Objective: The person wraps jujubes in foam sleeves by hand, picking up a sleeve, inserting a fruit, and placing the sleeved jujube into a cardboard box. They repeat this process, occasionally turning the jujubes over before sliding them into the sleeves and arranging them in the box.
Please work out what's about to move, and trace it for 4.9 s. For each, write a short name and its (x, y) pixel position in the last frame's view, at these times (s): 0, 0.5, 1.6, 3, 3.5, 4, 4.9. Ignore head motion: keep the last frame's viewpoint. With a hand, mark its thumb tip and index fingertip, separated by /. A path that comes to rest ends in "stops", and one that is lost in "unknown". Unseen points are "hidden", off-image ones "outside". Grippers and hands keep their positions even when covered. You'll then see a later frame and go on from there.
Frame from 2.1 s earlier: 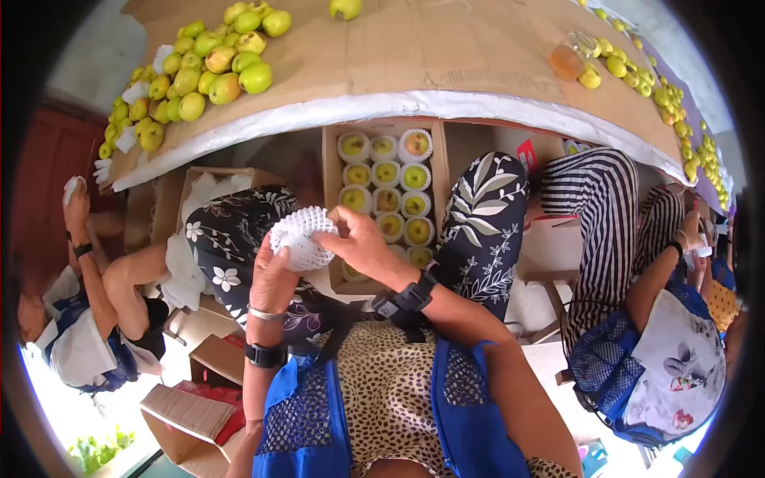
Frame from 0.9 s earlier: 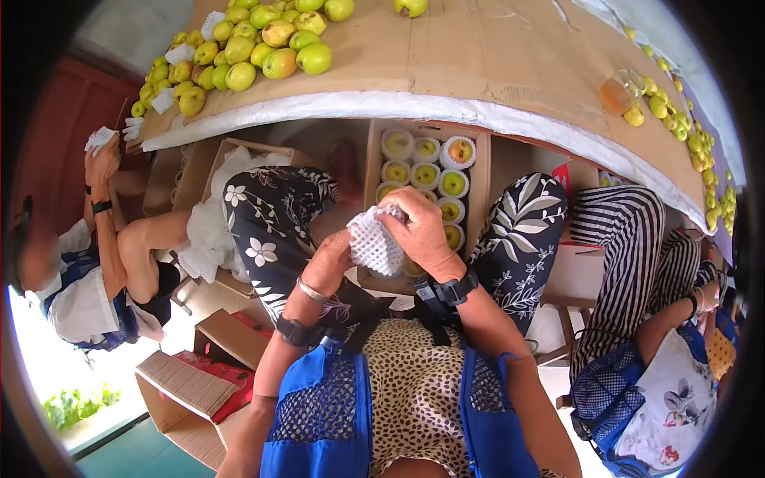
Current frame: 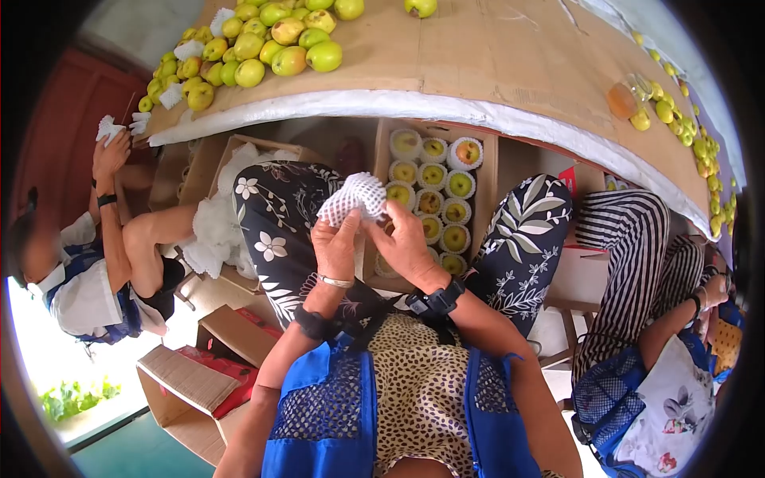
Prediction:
white foam net sleeve: (354, 200) (378, 218) (371, 235) (354, 189) (341, 184) (354, 222) (370, 224)
yellow-green jujube: (420, 5) (420, 5) (420, 5) (423, 4) (453, 64) (461, 224) (413, 233)
left hand: (354, 213)/(353, 202) (356, 224)/(362, 214) (390, 251)/(388, 219) (361, 215)/(365, 195) (357, 209)/(362, 198) (355, 219)/(343, 211) (348, 229)/(344, 219)
right hand: (365, 226)/(380, 215) (401, 191)/(400, 179) (352, 237)/(349, 219) (408, 3)/(431, 7) (492, 52)/(445, 57) (488, 262)/(457, 180) (438, 234)/(405, 212)

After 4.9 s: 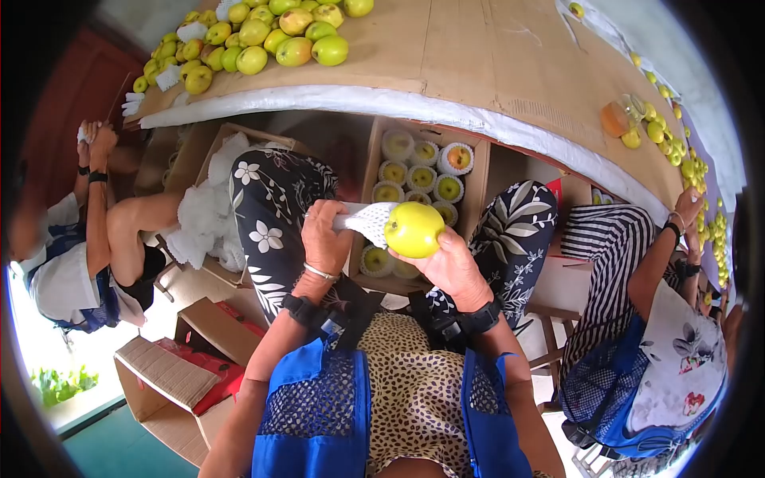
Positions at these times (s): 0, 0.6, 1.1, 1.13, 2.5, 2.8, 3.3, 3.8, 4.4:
white foam net sleeve: (367, 220) (390, 201) (372, 220) (372, 219) (389, 203) (388, 199) (388, 199) (384, 199) (366, 196)
yellow-green jujube: (414, 229) (414, 224) (408, 222) (406, 222) (394, 216) (388, 214) (387, 215) (381, 216) (363, 202)
left hand: (344, 224)/(341, 213) (350, 217)/(351, 197) (359, 222)/(355, 218) (359, 221)/(355, 217) (393, 229)/(380, 205) (388, 226)/(377, 194) (389, 228)/(379, 191) (383, 221)/(369, 190) (373, 222)/(353, 183)
right hand: (440, 231)/(406, 209) (416, 237)/(417, 205) (407, 231)/(414, 207) (405, 236)/(411, 208) (391, 231)/(413, 191) (413, 213)/(414, 198) (413, 209)/(414, 202) (404, 217)/(403, 209) (381, 237)/(400, 197)

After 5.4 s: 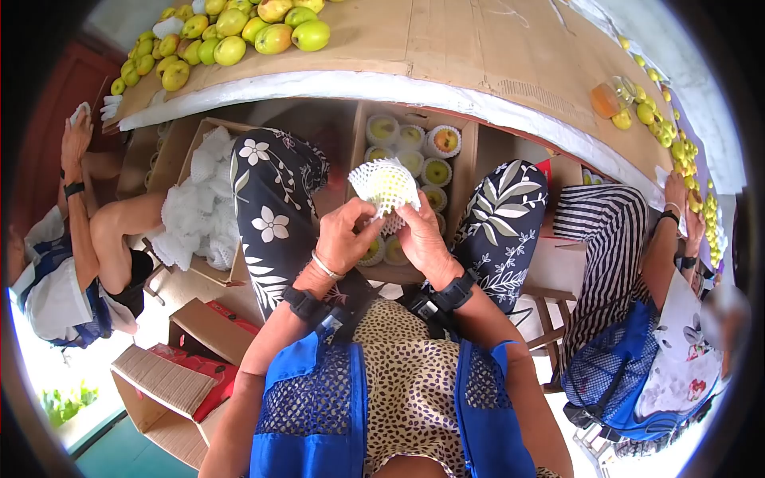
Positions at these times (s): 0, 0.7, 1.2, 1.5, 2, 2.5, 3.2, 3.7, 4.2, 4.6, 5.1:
white foam net sleeve: (385, 189) (391, 193) (393, 195) (381, 210) (349, 206) (370, 208) (367, 201) (387, 228) (383, 228) (380, 212) (379, 212)
yellow-green jujube: (386, 188) (389, 189) (390, 189) (374, 207) (349, 202) (369, 208) (366, 203) (377, 224) (375, 225) (371, 212) (367, 214)
left hand: (376, 221)/(371, 211) (386, 229)/(383, 222) (339, 181)/(327, 160) (345, 178)/(374, 172) (321, 181)/(355, 171) (333, 185)/(369, 178) (331, 184)/(363, 177) (356, 189)/(377, 186) (356, 192)/(375, 196) (346, 185)/(368, 184) (365, 196)/(369, 195)
right hand: (398, 204)/(401, 184) (418, 198)/(394, 187) (422, 200)/(393, 187) (378, 212)/(374, 194) (359, 247)/(378, 175) (356, 246)/(371, 181) (365, 246)/(380, 176) (401, 220)/(388, 192) (401, 219)/(385, 202) (399, 219)/(398, 196) (380, 226)/(382, 189)

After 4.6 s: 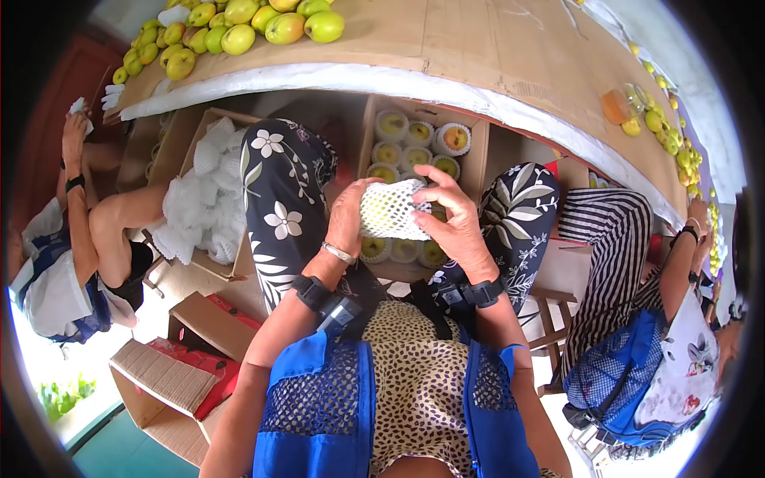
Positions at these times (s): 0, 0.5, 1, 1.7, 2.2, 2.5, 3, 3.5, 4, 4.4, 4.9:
white foam net sleeve: (394, 210) (394, 210) (393, 234) (380, 214) (381, 206) (373, 203) (373, 201) (399, 195) (374, 195) (378, 201) (384, 205)
yellow-green jujube: (385, 210) (381, 213) (388, 225) (379, 203) (376, 199) (374, 194) (374, 194) (401, 191) (373, 195) (378, 202) (384, 206)
left hand: (359, 181)/(382, 181) (379, 193)/(382, 193) (390, 201)/(387, 210) (345, 185)/(383, 185) (351, 180)/(367, 178) (347, 182)/(366, 177) (339, 180)/(363, 168) (373, 188)/(382, 168) (358, 178)/(378, 174) (358, 183)/(379, 179) (368, 187)/(388, 182)
right hand: (414, 218)/(414, 195) (395, 226)/(399, 188) (394, 239)/(396, 202) (418, 210)/(409, 197) (388, 225)/(402, 201) (389, 219)/(398, 211) (380, 236)/(410, 172) (387, 217)/(419, 156) (398, 198)/(411, 153) (399, 198)/(391, 187) (413, 167)/(383, 176)

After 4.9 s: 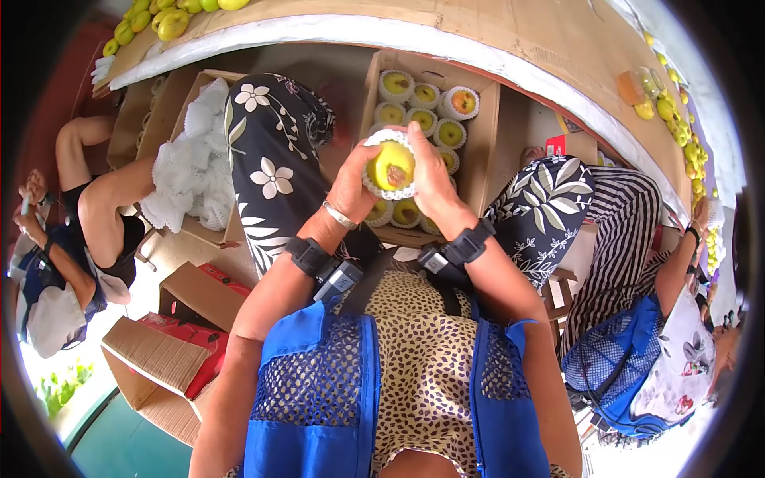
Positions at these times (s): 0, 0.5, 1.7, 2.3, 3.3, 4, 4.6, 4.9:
white foam net sleeve: (391, 164) (356, 130) (365, 153) (407, 177) (406, 217) stops
yellow-green jujube: (391, 165) (357, 130) (365, 154) (406, 178) (406, 217) stops
left hand: (374, 143)/(396, 139) (332, 126)/(353, 113) (343, 133)/(364, 131) (316, 126)/(328, 125) (349, 137)/(355, 130) (354, 142)/(360, 135) (212, 186)/(204, 176) (230, 209)/(227, 212)
right hand: (425, 123)/(391, 132) (397, 145)/(395, 140) (370, 162)/(370, 138) (419, 184)/(409, 156) (407, 224)/(402, 204) (413, 225)/(406, 198) (504, 137)/(500, 114) (516, 159)/(510, 143)

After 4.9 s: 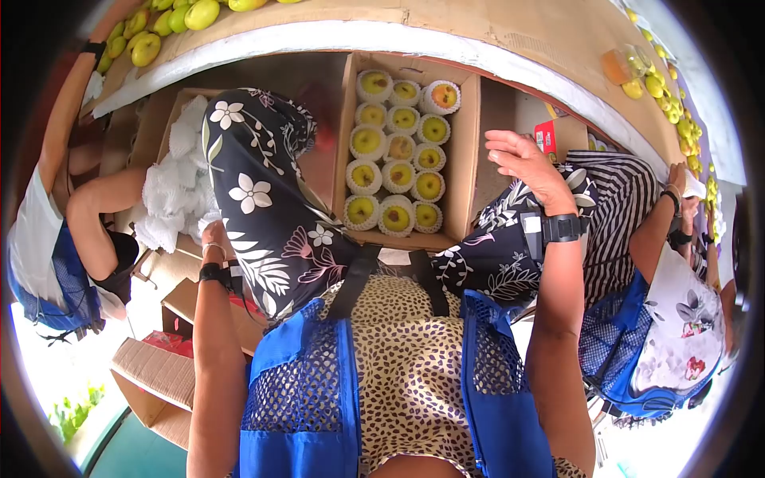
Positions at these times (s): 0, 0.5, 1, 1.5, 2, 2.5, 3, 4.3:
white foam net sleeve: hidden (195, 214) (186, 194) (313, 168) (335, 178) (337, 193) (361, 177) (357, 150)
left hand: (219, 222)/(216, 226) (190, 212)/(179, 211) (164, 202)/(168, 182) (287, 139)/(298, 132) (297, 148)/(326, 148) (300, 150)/(335, 151) (334, 164)/(359, 155) (350, 187)/(341, 129)
right hand: (495, 152)/(489, 135) (487, 151)/(479, 132) (475, 145)/(469, 126) (341, 187)/(344, 146) (374, 167)/(362, 156) (367, 174)/(354, 171) (392, 149)/(380, 148) (389, 121)/(366, 113)

